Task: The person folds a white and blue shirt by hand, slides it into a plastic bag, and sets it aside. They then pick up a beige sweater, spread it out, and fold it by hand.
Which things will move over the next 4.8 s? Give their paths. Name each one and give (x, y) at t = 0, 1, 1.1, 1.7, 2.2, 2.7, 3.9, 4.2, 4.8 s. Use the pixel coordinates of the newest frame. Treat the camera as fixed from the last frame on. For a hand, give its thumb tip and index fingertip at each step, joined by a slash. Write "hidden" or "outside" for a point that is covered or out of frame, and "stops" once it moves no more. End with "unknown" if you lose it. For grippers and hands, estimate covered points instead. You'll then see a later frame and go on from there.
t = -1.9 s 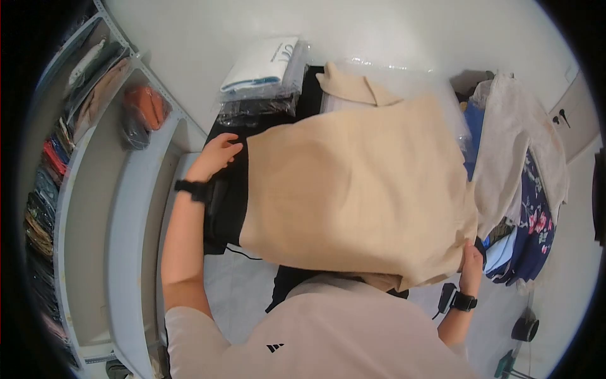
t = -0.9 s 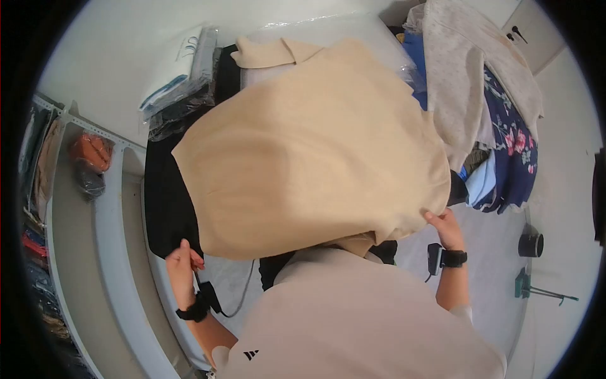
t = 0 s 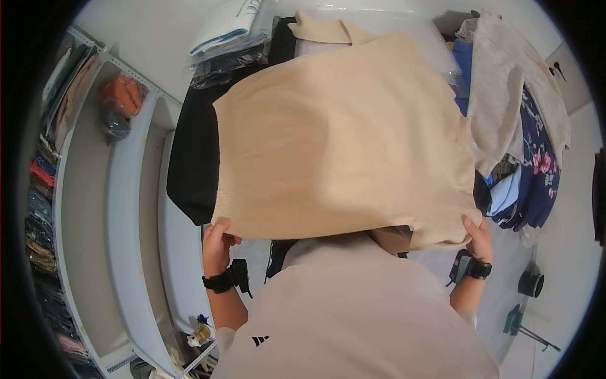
beige sweater: (343, 144) (344, 113) (348, 110) (361, 103) (381, 110) (369, 110) (355, 112) (332, 111) (331, 112)
left hand: (226, 219)/(236, 220) (217, 154)/(233, 143) (218, 155)/(234, 144) (332, 124)/(330, 106) (354, 70)/(361, 66) (286, 81)/(287, 71) (222, 146)/(235, 129) (207, 143)/(221, 126) (215, 162)/(228, 146)
right hand: (466, 219)/(460, 206) (413, 208)/(412, 212) (397, 212)/(396, 214) (398, 105)/(383, 107) (468, 120)/(466, 117) (461, 140)/(463, 136) (466, 146)/(465, 135) stops

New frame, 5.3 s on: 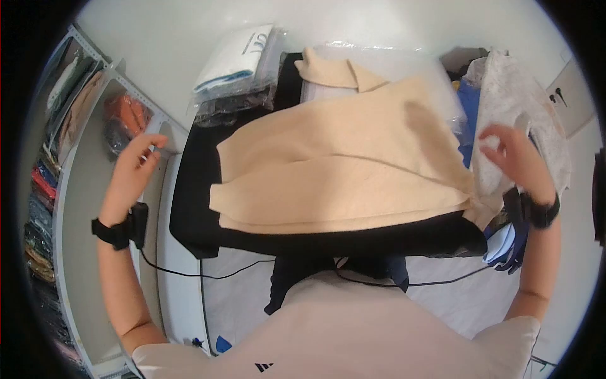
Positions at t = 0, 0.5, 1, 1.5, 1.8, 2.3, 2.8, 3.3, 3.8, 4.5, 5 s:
beige sweater: (343, 166) (333, 162) (332, 167) (334, 169) (336, 176) (345, 181) (370, 175) (366, 176) (366, 173) (347, 179) (345, 178)
left hand: (154, 155)/(163, 141) (223, 134)/(228, 125) (234, 136)/(239, 131) (224, 152)/(231, 147) (245, 167)/(249, 162) (354, 159)/(367, 132) (374, 200)/(381, 174) (372, 310)/(364, 300) (348, 298)/(334, 284) (242, 168)/(241, 167) (248, 196)/(249, 186)
right hand: (485, 148)/(486, 141) (372, 64)/(381, 61) (382, 37)/(384, 38) (438, 85)/(439, 78) (439, 160)/(447, 158) (405, 136)/(405, 128) (457, 121)/(448, 109) (447, 135)/(440, 110) (449, 134)/(441, 130) (448, 138)/(440, 132) (448, 132)/(443, 123)

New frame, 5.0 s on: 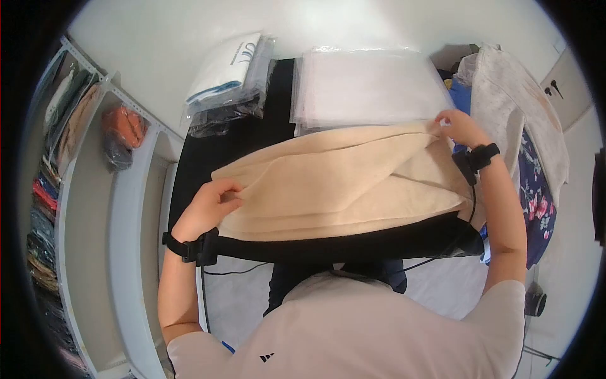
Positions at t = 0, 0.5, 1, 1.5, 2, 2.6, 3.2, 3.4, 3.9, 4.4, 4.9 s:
beige sweater: (336, 183) (320, 186) (324, 186) (322, 192) (342, 188) (349, 184) stops
left hand: (240, 205)/(240, 196) (265, 264)/(274, 253) (238, 191)/(242, 184) (236, 201)/(243, 192) (329, 258)/(332, 225) (327, 256)/(329, 227) (287, 258)/(295, 258) (244, 261)/(254, 260) (248, 227)/(261, 217) (282, 258)/(286, 238) (233, 188)/(227, 168)
right hand: (439, 132)/(434, 123) (353, 152)/(341, 143) (334, 161)/(334, 154) (340, 169)/(337, 164) (441, 134)/(430, 130) (430, 123)/(437, 134) (431, 133)/(435, 136) (433, 127)/(436, 133) (439, 130)/(433, 133) (443, 135)/(431, 134) (442, 135)/(431, 134)

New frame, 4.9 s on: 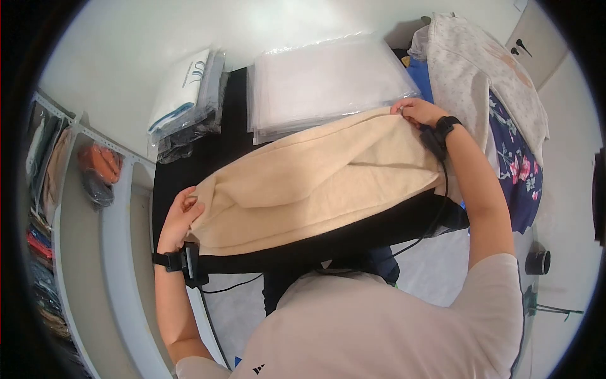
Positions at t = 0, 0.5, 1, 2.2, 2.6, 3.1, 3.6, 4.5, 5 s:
beige sweater: (314, 185) (293, 189) (292, 190) (316, 182) (332, 177) (341, 177) (335, 172) (320, 179) (309, 182)
left hand: (202, 207)/(195, 188) (187, 210)/(182, 205) (178, 193)/(183, 190) (292, 138)/(292, 123) (360, 142)/(362, 126) (378, 144)/(368, 142) (348, 115)/(338, 123) (275, 159)/(268, 155) (213, 194)/(213, 178)
right hand: (404, 114)/(392, 116) (397, 109)/(395, 114) (393, 120)/(395, 119) (402, 114)/(395, 106) (409, 121)/(397, 105) (408, 121)/(395, 108) (402, 114)/(398, 112) stops

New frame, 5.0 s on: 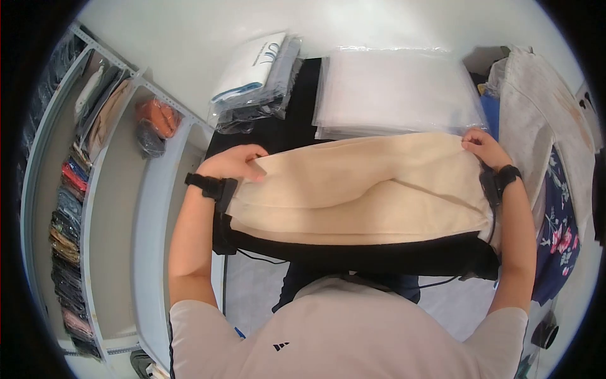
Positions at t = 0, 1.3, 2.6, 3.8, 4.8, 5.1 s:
beige sweater: (360, 191) (324, 196) (362, 200) (341, 195) (342, 193) (378, 195)
left hand: (263, 178)/(267, 161) (235, 189)/(237, 184) (300, 166)/(307, 155) (228, 186)/(239, 184) (234, 171)/(245, 164) (344, 174)/(342, 166)
right hand: (463, 145)/(467, 146) (306, 239)/(298, 208) (310, 235)/(302, 212) (293, 192)/(302, 163) (311, 211)/(317, 177) (382, 164)/(360, 170)

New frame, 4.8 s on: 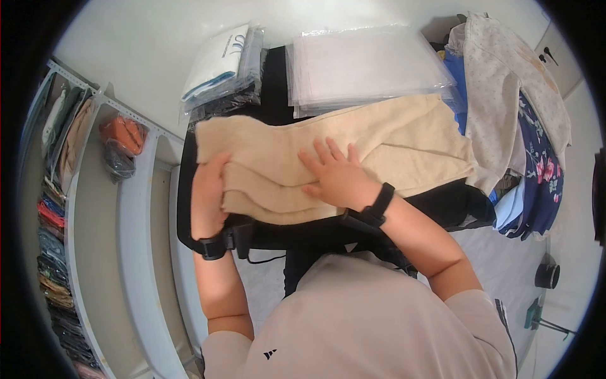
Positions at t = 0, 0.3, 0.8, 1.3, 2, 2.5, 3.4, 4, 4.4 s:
beige sweater: (336, 159) (370, 156) (374, 157) (376, 154) (380, 155) (349, 183) (401, 160) (335, 195) (321, 198)
left hand: (225, 153)/(234, 146) (335, 140)/(329, 136) (332, 172)/(337, 161) (298, 160)/(296, 160) (318, 165)/(311, 156) (292, 188)/(283, 163) (407, 204)/(417, 165) (240, 229)/(258, 213) (254, 232)/(241, 220)
right hand: (306, 186)/(305, 151) (369, 125)/(347, 136) (345, 150)/(350, 144) (360, 146)/(367, 124) (361, 153)/(367, 122) (326, 199)/(318, 173) (399, 178)/(381, 159) (303, 217)/(298, 189) (313, 175)/(323, 158)

